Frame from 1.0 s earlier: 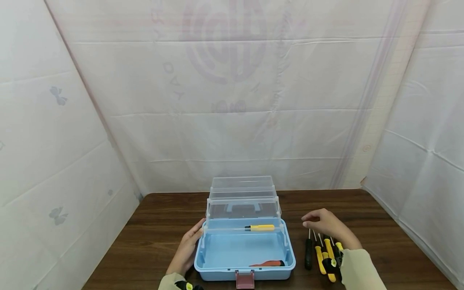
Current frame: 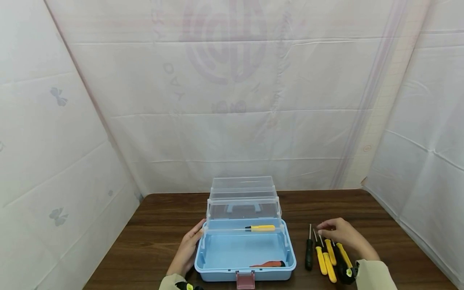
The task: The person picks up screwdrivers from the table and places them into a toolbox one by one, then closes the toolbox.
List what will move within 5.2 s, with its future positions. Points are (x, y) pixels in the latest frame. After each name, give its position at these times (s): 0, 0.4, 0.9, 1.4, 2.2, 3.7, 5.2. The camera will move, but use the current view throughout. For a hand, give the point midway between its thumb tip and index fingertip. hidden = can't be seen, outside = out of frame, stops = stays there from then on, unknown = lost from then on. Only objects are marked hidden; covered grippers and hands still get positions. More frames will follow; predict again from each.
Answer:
right hand: (314, 232) (319, 235) (325, 238) (330, 242) (333, 245) (334, 250) (330, 242)

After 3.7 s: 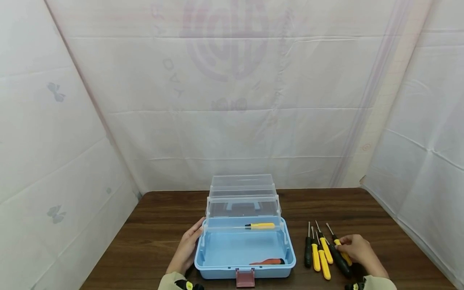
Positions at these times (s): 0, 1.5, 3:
yellow-handled flathead screwdriver: (339, 243) (335, 239) (307, 214)
right hand: (333, 248) (329, 240) (301, 217)

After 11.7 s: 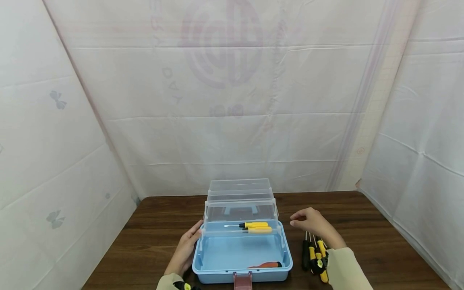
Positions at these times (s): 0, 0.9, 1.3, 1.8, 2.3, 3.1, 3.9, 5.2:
right hand: (287, 224) (305, 235) (311, 240) (315, 241) (315, 243) (314, 246) (313, 249) (313, 242)

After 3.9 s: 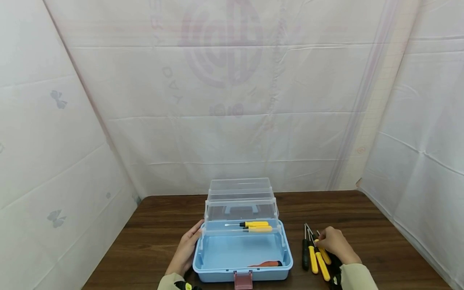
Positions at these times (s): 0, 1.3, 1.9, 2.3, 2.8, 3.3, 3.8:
yellow-handled screwdriver: (318, 244) (319, 240) (315, 235) (310, 228) (302, 219) (292, 213) (282, 212)
right hand: (313, 248) (314, 241) (309, 236) (304, 230) (296, 221) (286, 215) (276, 213)

